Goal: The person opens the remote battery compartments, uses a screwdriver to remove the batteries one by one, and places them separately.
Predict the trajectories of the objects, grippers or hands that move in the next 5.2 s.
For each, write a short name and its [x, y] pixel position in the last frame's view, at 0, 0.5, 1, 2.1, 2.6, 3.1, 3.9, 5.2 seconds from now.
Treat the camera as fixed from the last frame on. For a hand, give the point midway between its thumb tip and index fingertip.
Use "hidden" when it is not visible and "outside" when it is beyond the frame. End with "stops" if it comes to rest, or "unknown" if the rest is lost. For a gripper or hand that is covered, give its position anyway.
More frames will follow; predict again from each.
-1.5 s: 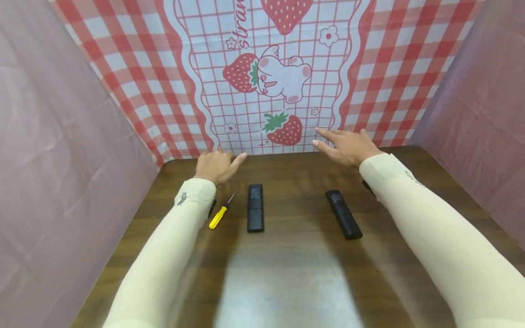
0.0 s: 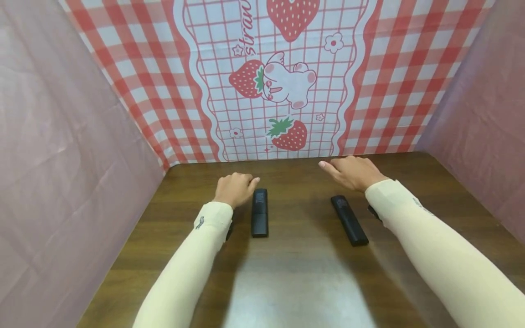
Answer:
left hand: [260, 182] [268, 185] [272, 189] [291, 198] [298, 204] [305, 208] [317, 211] [340, 218]
right hand: [328, 166] [329, 173] [330, 175] [336, 190] [337, 199] [348, 207] [355, 208] [356, 218]

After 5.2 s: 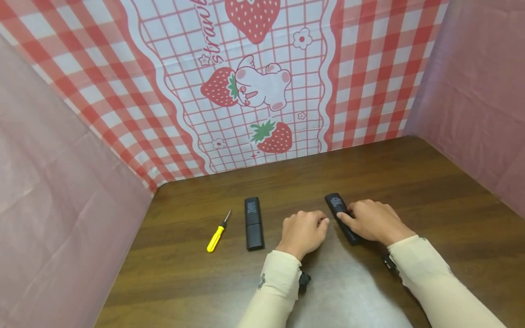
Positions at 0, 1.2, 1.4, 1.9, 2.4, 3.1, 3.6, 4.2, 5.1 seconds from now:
black remote control: [344, 218] [346, 218] [346, 217] [347, 217] [347, 215] [349, 211] [346, 205] [342, 203] [338, 201]
black battery cover: [352, 233] [353, 237] [353, 237] [355, 237] [356, 235] hidden hidden [348, 210] [347, 209]
left hand: [331, 218] [337, 206] [337, 203] [338, 202] [339, 202] [343, 206] [344, 198] [339, 188] [335, 185]
right hand: [348, 216] [350, 226] [350, 225] [352, 223] [355, 220] [354, 216] [349, 209] [346, 206] [343, 203]

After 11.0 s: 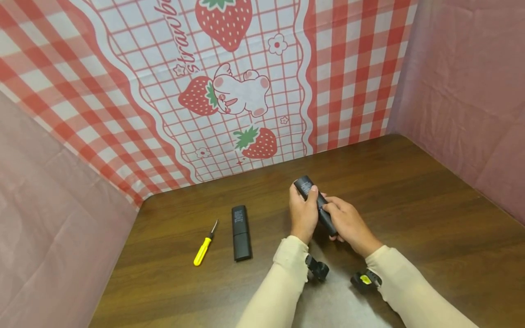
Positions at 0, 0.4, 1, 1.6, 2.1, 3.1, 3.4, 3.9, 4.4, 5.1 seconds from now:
black remote control: [317, 206] [315, 205] [308, 199] [306, 200] [306, 200] [305, 201] [301, 201] [300, 202] stops
black battery cover: [327, 222] [325, 220] [322, 211] [320, 214] [320, 214] [322, 213] [322, 212] [323, 212] [325, 209] [334, 207]
left hand: [315, 183] [315, 181] [307, 181] [304, 181] [303, 181] [301, 182] [300, 182] [299, 183] stops

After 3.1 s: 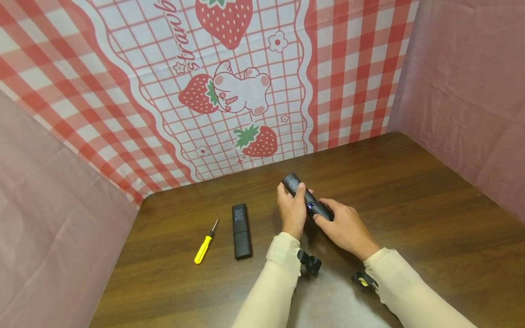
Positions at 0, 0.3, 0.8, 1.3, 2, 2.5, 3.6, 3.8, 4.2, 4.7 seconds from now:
black battery cover: [322, 211] [322, 211] [324, 210] [326, 207] [334, 206] [340, 209] [355, 214] stops
right hand: [322, 207] [322, 206] [323, 205] [326, 202] [335, 201] [341, 204] [356, 208] stops

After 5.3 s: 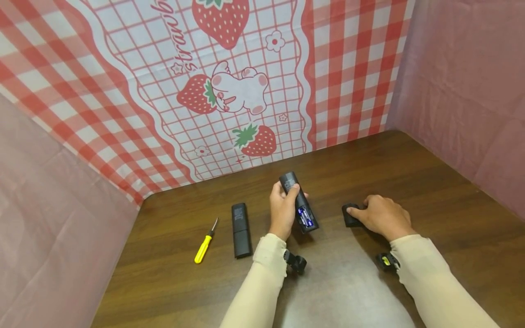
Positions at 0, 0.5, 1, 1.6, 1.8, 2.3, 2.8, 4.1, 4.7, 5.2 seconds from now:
left hand: [300, 183] [299, 184] [299, 184] [302, 186] [300, 185] [300, 183] [301, 183] [298, 193] [287, 202] [282, 214]
right hand: [359, 206] [358, 199] [343, 198] [322, 196] [317, 191] [310, 185] [306, 190] stops

